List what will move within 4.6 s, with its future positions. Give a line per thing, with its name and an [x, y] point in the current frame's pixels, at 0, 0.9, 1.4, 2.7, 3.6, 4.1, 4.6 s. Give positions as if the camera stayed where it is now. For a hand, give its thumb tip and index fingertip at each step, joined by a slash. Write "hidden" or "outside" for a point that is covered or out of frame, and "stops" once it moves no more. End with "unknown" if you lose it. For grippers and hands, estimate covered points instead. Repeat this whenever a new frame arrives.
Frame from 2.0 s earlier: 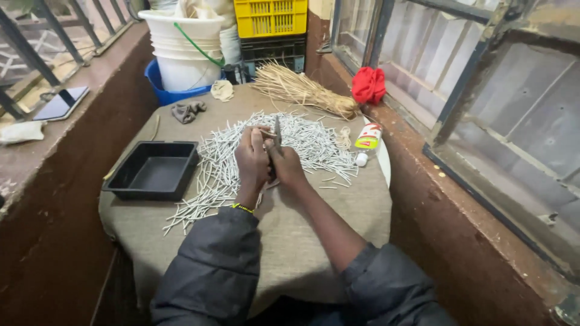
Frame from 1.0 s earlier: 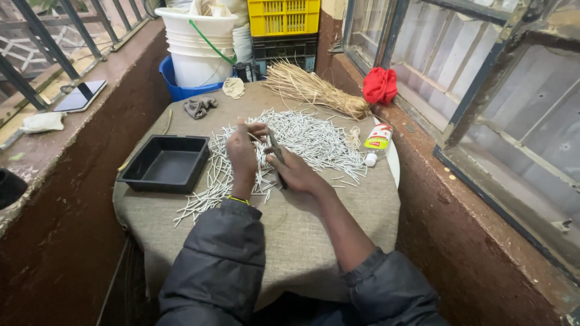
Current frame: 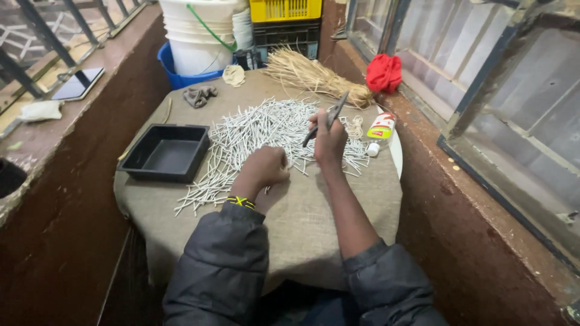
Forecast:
dark needle-nose pliers: [331, 118] [314, 121] [311, 132] [301, 137] [285, 127] [305, 122] [282, 119]
short white wire piece: hidden hidden [269, 116] [289, 135] hidden hidden hidden
left hand: [287, 174]/[284, 166] [265, 136]/[262, 138] [268, 108]/[269, 109] [295, 138]/[292, 135] [266, 120]/[280, 138] [286, 130]/[286, 123] [283, 126]/[284, 135]
right hand: [321, 111]/[310, 120] [303, 120]/[296, 131] [296, 133]/[295, 145] [280, 150]/[288, 162] [263, 120]/[265, 142] [290, 117]/[284, 128] [284, 119]/[290, 114]

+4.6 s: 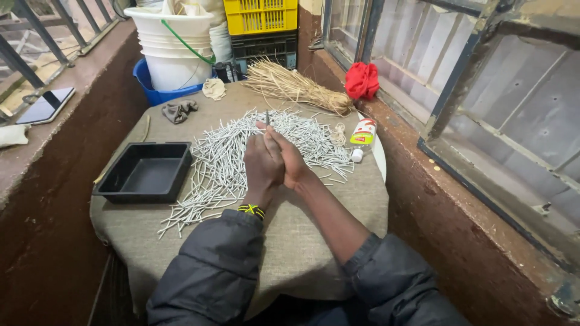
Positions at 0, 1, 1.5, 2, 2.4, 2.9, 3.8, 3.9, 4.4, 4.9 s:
dark needle-nose pliers: [267, 129] [259, 117] [239, 118] [269, 130] [273, 133] [284, 139] [288, 137] [290, 137] [283, 136] [282, 135]
left hand: [269, 136]/[270, 145] [281, 123]/[279, 133] [255, 120]/[257, 135] [278, 138]/[273, 143] [282, 141]/[276, 143] [283, 150]/[276, 149] [278, 154]/[269, 154] [281, 157]/[272, 157] [279, 155]/[274, 157] [264, 131]/[264, 118]
right hand: [269, 129]/[275, 124] [270, 146]/[272, 155] [272, 144]/[268, 149] [246, 143]/[252, 150] [243, 140]/[250, 140] [253, 132]/[257, 145] [254, 135]/[254, 145] [256, 132]/[258, 144] [264, 132]/[252, 143] [272, 128]/[266, 156]

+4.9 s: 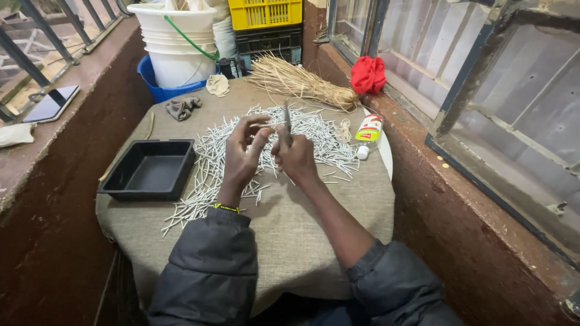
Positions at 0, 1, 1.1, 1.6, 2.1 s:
dark needle-nose pliers: [287, 132] [275, 144] [274, 144] [284, 138] [273, 140]
short white wire piece: hidden [256, 139] [254, 138] [246, 133] [243, 135]
left hand: [269, 129]/[269, 116] [246, 122]/[259, 131] [244, 123]/[258, 133] [235, 120]/[253, 129] [228, 123]/[246, 130]
right hand: [277, 126]/[271, 154] [264, 143]/[269, 155] [265, 149]/[268, 156] [274, 141]/[280, 124] [259, 149]/[260, 173]

